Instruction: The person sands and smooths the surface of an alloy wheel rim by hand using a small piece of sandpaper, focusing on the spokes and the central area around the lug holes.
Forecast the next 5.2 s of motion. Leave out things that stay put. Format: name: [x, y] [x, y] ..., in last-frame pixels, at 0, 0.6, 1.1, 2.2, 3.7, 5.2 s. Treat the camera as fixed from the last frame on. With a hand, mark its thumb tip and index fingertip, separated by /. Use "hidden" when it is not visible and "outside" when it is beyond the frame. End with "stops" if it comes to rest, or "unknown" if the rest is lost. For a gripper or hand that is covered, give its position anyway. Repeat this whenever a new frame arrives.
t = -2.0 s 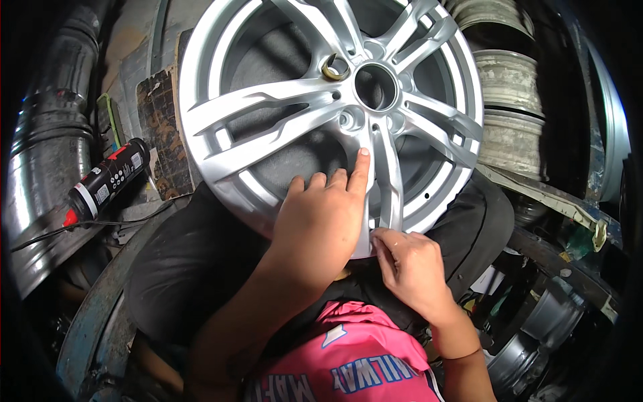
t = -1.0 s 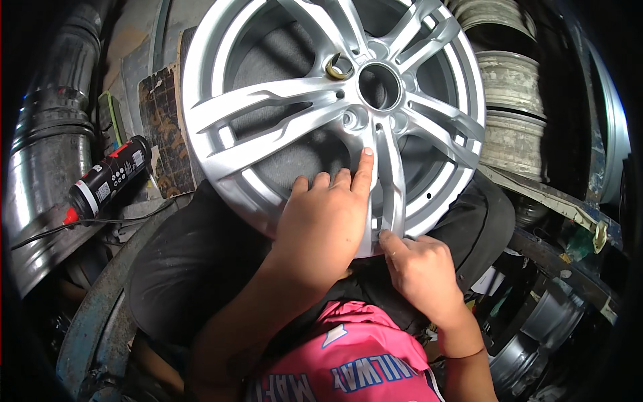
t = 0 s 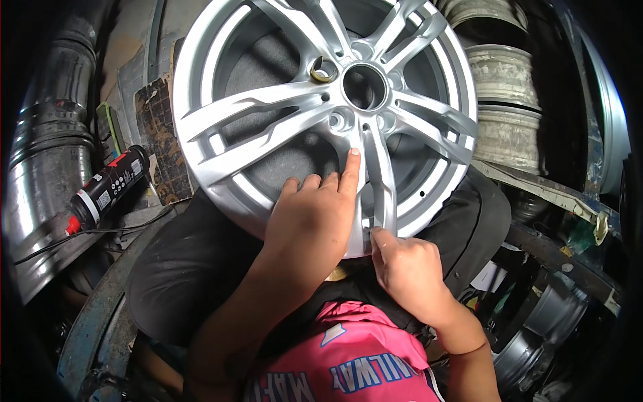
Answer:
small grey sandpaper piece with yellow backing: [373, 231] [424, 210] [399, 192] [409, 198] [407, 210] [401, 204]
left hand: [338, 212]/[348, 157] [344, 235]/[355, 195] [366, 262]/[363, 239] [378, 226]/[385, 220] [388, 240]/[417, 191] [394, 201]/[397, 193]
right hand: [376, 249]/[384, 248] [429, 214]/[420, 212] [415, 200]/[411, 190] [412, 199]/[400, 196] [409, 215]/[413, 214] [397, 216]/[398, 200]

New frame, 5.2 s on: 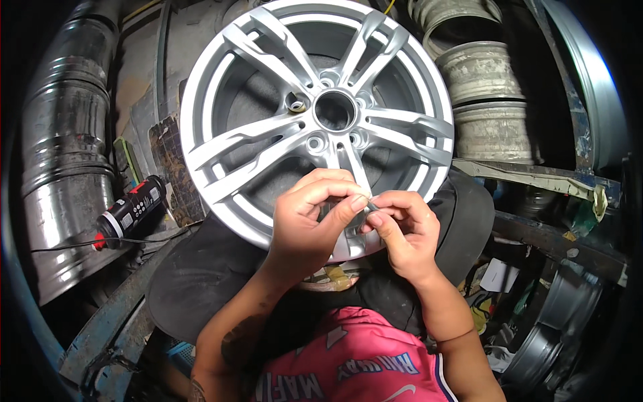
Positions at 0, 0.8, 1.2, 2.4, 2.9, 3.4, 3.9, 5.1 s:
small grey sandpaper piece with yellow backing: [370, 207] [365, 241] [367, 245] hidden hidden hidden hidden hidden
left hand: [360, 204]/[363, 197] [373, 216]/[370, 169] [362, 206]/[360, 168] [355, 199]/[358, 161] [353, 200]/[359, 166] [354, 203]/[360, 173] [354, 205]/[358, 176] [339, 224]/[343, 204]
right hand: [370, 219]/[370, 205] [384, 248]/[380, 239] [379, 256]/[369, 242] [377, 258]/[369, 245] [376, 258]/[369, 245] [375, 250]/[372, 240] [368, 256]/[372, 250] [366, 258]/[367, 250]

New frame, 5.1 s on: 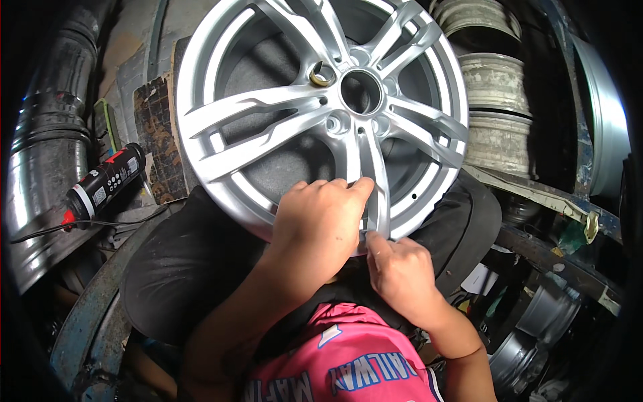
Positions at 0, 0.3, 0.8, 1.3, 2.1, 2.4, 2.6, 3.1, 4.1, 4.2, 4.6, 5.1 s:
small grey sandpaper piece with yellow backing: hidden hidden hidden hidden [395, 195] [391, 202] [392, 202] [389, 212] hidden hidden hidden hidden
left hand: [349, 216]/[356, 195] [350, 206]/[360, 191] [345, 218]/[354, 200] [340, 233]/[352, 213] [343, 265]/[350, 240] [344, 258]/[348, 245] [350, 258]/[352, 247] [347, 254]/[352, 238] [350, 205]/[362, 193] [351, 204]/[362, 192] [352, 206]/[358, 193] [345, 207]/[353, 192]
right hand: [369, 254]/[371, 245] [371, 253]/[373, 246] [372, 252]/[373, 242] [368, 252]/[371, 246] [411, 207]/[407, 192] [404, 212]/[399, 198] [404, 213]/[399, 198] [402, 222]/[396, 208] [380, 259]/[371, 241] stops

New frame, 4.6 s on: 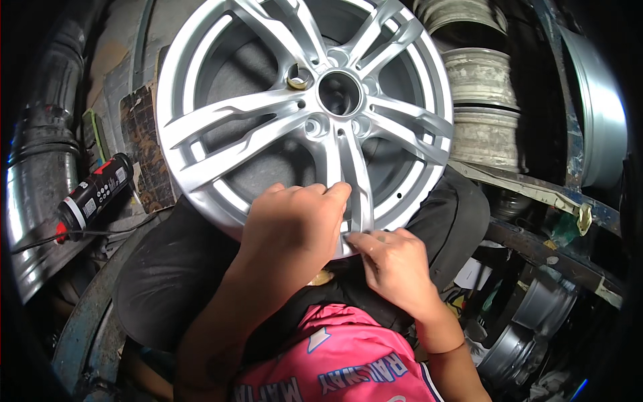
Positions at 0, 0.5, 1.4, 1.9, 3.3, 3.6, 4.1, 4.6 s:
small grey sandpaper piece with yellow backing: hidden hidden [369, 209] [360, 199] [353, 225] [359, 232] stops
left hand: [332, 208]/[338, 195] [326, 209]/[334, 194] [367, 216]/[367, 199] [356, 211]/[348, 194] [350, 205]/[347, 198] [355, 209]/[355, 202] [348, 207]/[350, 202] [347, 226]/[350, 222]
right hand: [364, 255]/[354, 241] [365, 259]/[351, 241] [387, 217]/[377, 203] [373, 204]/[376, 202] [365, 212]/[366, 203] [365, 215]/[364, 207] [370, 212]/[364, 202] [365, 217]/[356, 211]

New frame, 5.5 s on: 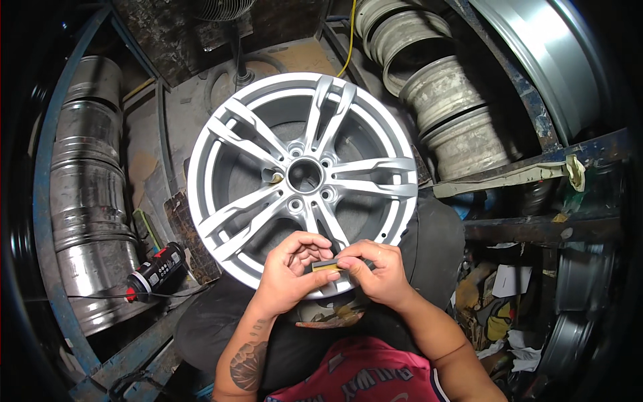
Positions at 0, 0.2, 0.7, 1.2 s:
left hand: [331, 270]/[324, 254] [326, 260]/[319, 244] [327, 263]/[318, 238] [329, 263]/[323, 235]

